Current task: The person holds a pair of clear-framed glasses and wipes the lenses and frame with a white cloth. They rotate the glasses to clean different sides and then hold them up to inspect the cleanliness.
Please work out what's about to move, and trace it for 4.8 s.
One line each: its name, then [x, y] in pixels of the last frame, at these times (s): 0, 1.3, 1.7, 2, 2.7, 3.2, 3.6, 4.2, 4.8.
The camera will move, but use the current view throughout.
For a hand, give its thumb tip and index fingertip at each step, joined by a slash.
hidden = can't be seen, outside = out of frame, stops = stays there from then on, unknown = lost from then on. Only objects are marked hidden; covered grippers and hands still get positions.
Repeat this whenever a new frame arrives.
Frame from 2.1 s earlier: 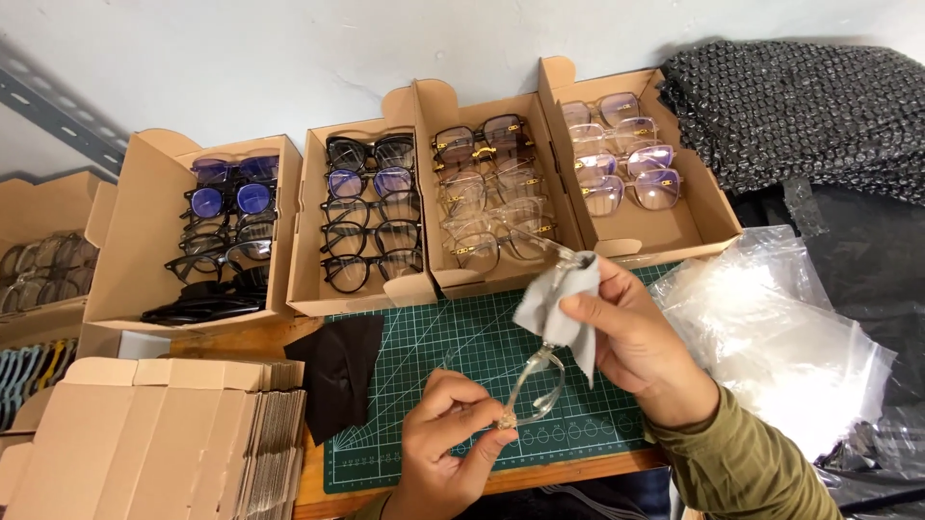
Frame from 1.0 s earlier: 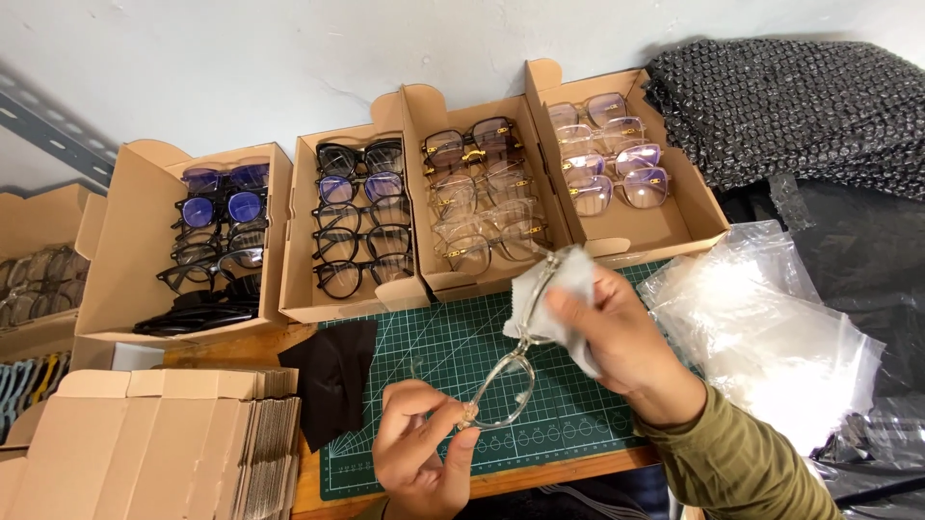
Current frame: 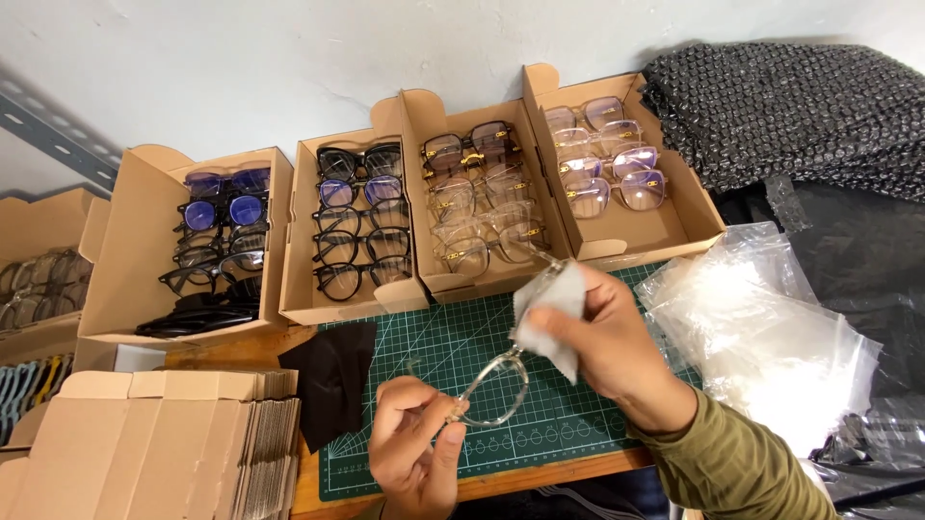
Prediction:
clear-framed glasses: [516, 347] [522, 345] [517, 347] [515, 349] [513, 354] [466, 333] [470, 322] [509, 323] [525, 318]
white cleaning cloth: [551, 311] [561, 306] [556, 310] [570, 300] [562, 314] [536, 290] [500, 381] [501, 364] [513, 356]
left hand: [456, 422]/[467, 401] [461, 416]/[472, 404] [456, 416]/[465, 401] [455, 419]/[461, 402] [445, 419]/[454, 404] [424, 420]/[427, 397] [433, 414]/[439, 393] [462, 416]/[467, 391] [491, 406]/[495, 393]
right hand: [531, 318]/[530, 303] [552, 286]/[542, 293] [540, 311]/[539, 301] [559, 295]/[556, 291] [543, 326]/[541, 317] [549, 339]/[524, 308] [519, 377]/[507, 391] [504, 383]/[497, 383] [510, 370]/[508, 350]

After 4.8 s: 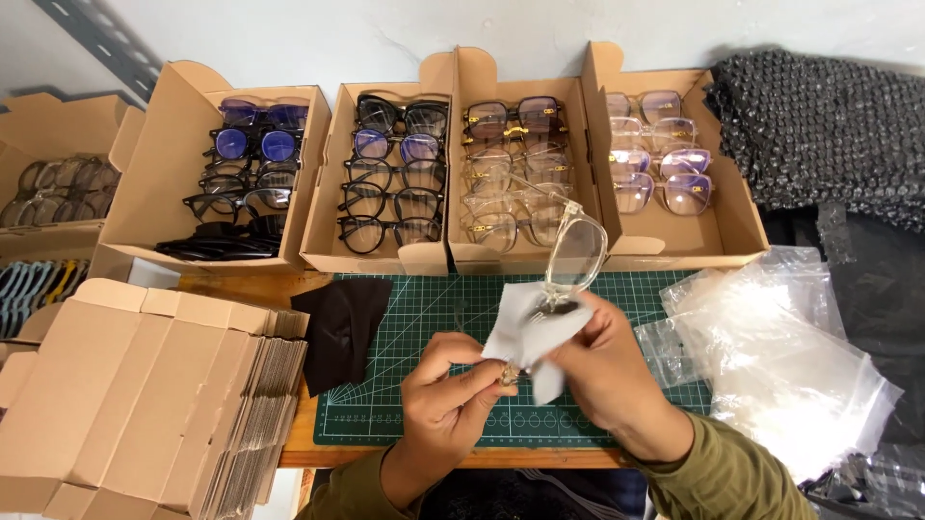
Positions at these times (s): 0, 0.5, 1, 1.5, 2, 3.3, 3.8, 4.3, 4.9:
clear-framed glasses: [552, 298] [558, 301] [553, 297] [559, 304] [527, 294] [523, 314] [536, 306] [525, 302] [536, 309]
left hand: [503, 379]/[508, 367] [511, 383]/[514, 370] [500, 375]/[507, 367] [498, 383]/[501, 368] [491, 375]/[495, 367] [493, 387]/[484, 374] [498, 387]/[489, 369] [486, 382]/[474, 363] [488, 386]/[486, 370]
right hand: [528, 346]/[528, 326] [535, 344]/[530, 304] [535, 330]/[533, 257] [539, 347]/[529, 257] [523, 348]/[523, 265] [565, 352]/[526, 256] [534, 352]/[505, 258] [526, 353]/[499, 261] [526, 359]/[490, 279]

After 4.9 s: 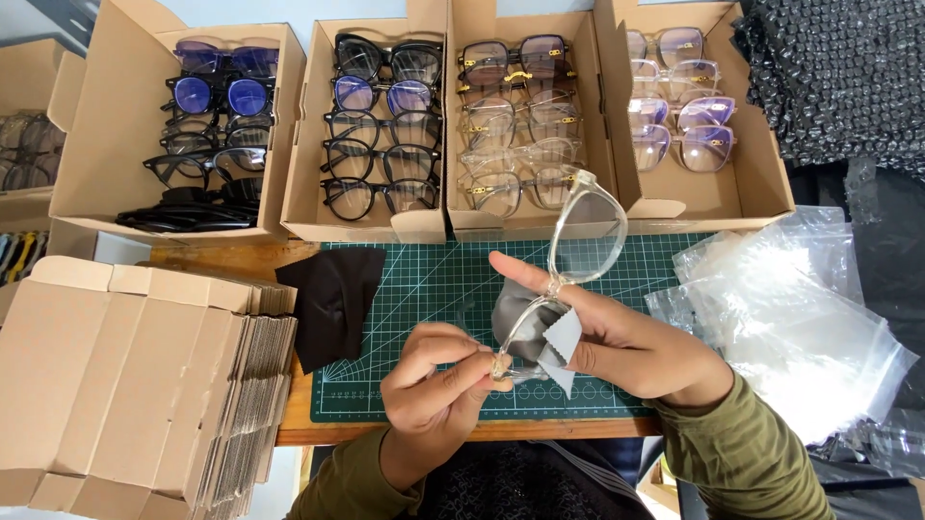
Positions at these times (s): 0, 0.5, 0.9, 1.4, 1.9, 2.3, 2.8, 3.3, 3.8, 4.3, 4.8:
clear-framed glasses: [552, 290] [553, 293] [551, 292] [553, 293] [548, 289] [545, 282] [550, 286] [598, 323] [540, 358] [514, 293] [510, 285]
white cleaning cloth: [538, 331] [533, 336] [530, 339] [535, 344] [544, 339] [537, 331] [560, 326] [623, 255] [655, 311] [597, 329] [595, 346]
left hand: [499, 373]/[497, 357] [495, 377]/[496, 360] [485, 374]/[492, 359] [494, 377]/[495, 360] [485, 374]/[491, 356] [512, 371]/[503, 356] [507, 372]/[503, 359] [536, 391]/[531, 377] [447, 343]/[441, 334] [583, 367]/[578, 362] [558, 354]/[549, 368]
right hand: [544, 349]/[499, 257] [546, 350]/[506, 248] [544, 345]/[510, 245] [546, 350]/[509, 246] [549, 350]/[507, 244] [535, 345]/[520, 227] [547, 336]/[538, 220] [677, 246]/[627, 170] [687, 350]/[643, 196] [595, 359]/[606, 233] [585, 357]/[580, 271]

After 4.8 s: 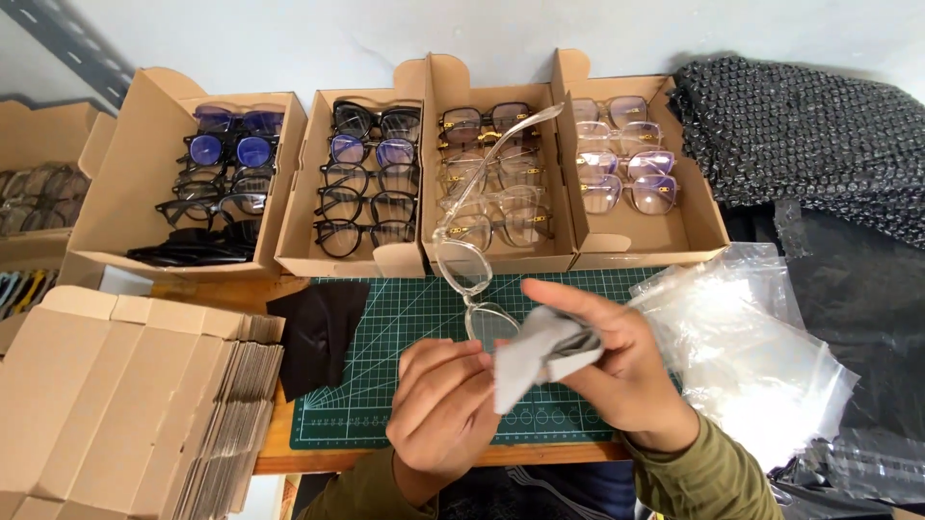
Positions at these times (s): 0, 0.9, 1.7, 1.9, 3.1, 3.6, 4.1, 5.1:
clear-framed glasses: [468, 300] [453, 307] [467, 307] [470, 310] [522, 360] [511, 368] stops
white cleaning cloth: [542, 352] [619, 323] [571, 340] [579, 353] [553, 274] [624, 251] [616, 250] [593, 263]
left hand: [511, 361]/[501, 372] [510, 380]/[496, 374] [509, 382]/[500, 376] [509, 382]/[500, 375] [493, 445]/[491, 430] [471, 426]/[470, 417] [471, 433]/[469, 420] [457, 431]/[453, 416]
right hand: [534, 363]/[528, 288] [634, 342]/[637, 270] [547, 363]/[565, 311] [561, 376]/[577, 318] [557, 281]/[593, 192] [636, 248]/[693, 178] [627, 249]/[672, 174] [600, 263]/[683, 174]

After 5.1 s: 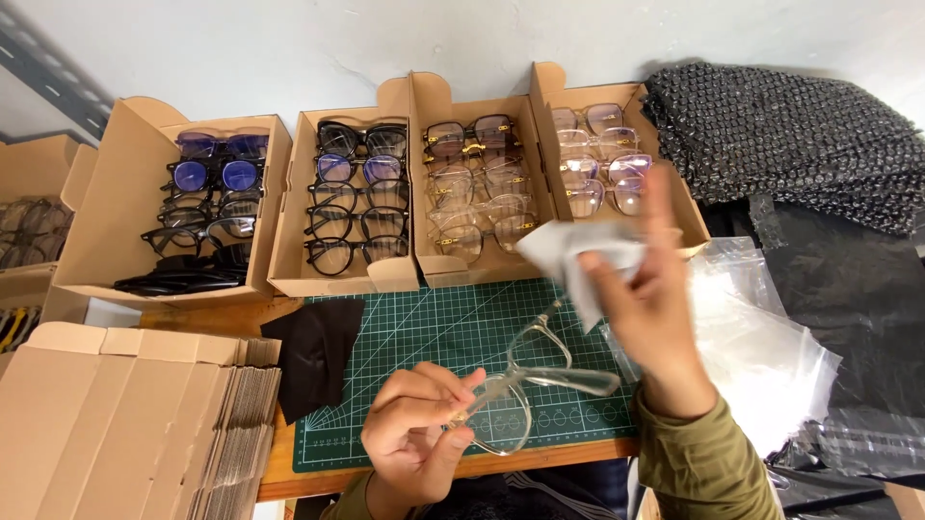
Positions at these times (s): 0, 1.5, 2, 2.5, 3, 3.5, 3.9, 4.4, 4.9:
clear-framed glasses: [512, 371] [496, 342] [498, 339] [493, 348] [479, 358] [501, 343] [497, 344] [487, 341] [481, 339]
white cleaning cloth: [581, 259] [535, 372] [576, 354] [636, 356] [531, 395] [524, 382] [503, 360] [461, 355] [479, 372]
left hand: [463, 430]/[458, 416] [509, 409]/[502, 399] [515, 400]/[511, 395] [518, 409]/[510, 405] [493, 423]/[490, 410] [463, 394]/[458, 383] [446, 385]/[442, 374] [421, 373]/[417, 359] [423, 392]/[412, 382]
right hand: [588, 258]/[659, 169] [548, 381]/[580, 302] [600, 357]/[672, 268] [677, 350]/[759, 263] [513, 403]/[620, 320] [498, 412]/[500, 375] [484, 410]/[478, 367] [485, 387]/[468, 367] [526, 401]/[496, 371]

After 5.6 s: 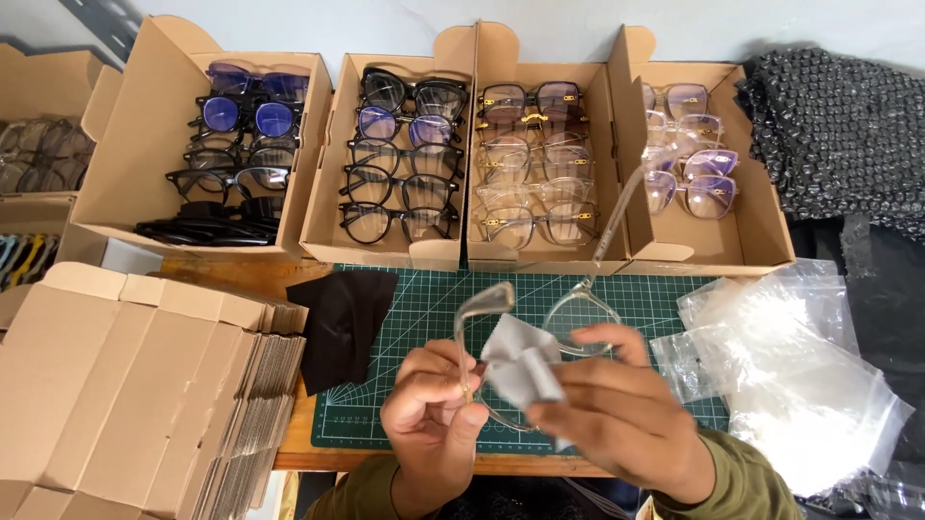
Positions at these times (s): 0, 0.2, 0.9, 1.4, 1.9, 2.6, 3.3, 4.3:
clear-framed glasses: [543, 344] [545, 343] [567, 365] [562, 361] [564, 368] [560, 349] [526, 344] [531, 369]
white cleaning cloth: [522, 364] [528, 357] [538, 368] [533, 366] [535, 371] [556, 367] [632, 346] [573, 368]
left hand: [479, 412]/[467, 394] [486, 402]/[474, 385] [503, 405]/[496, 396] [500, 400]/[494, 392] [503, 405]/[496, 394] [474, 388]/[473, 377] [447, 388]/[444, 377] [425, 384]/[431, 368]
right hand: [526, 423]/[535, 425] [533, 402]/[533, 402] [533, 414]/[530, 410] [527, 410]/[535, 406] [531, 418]/[533, 409] [559, 416]/[586, 404] [695, 361]/[694, 349] [583, 361]/[592, 355]

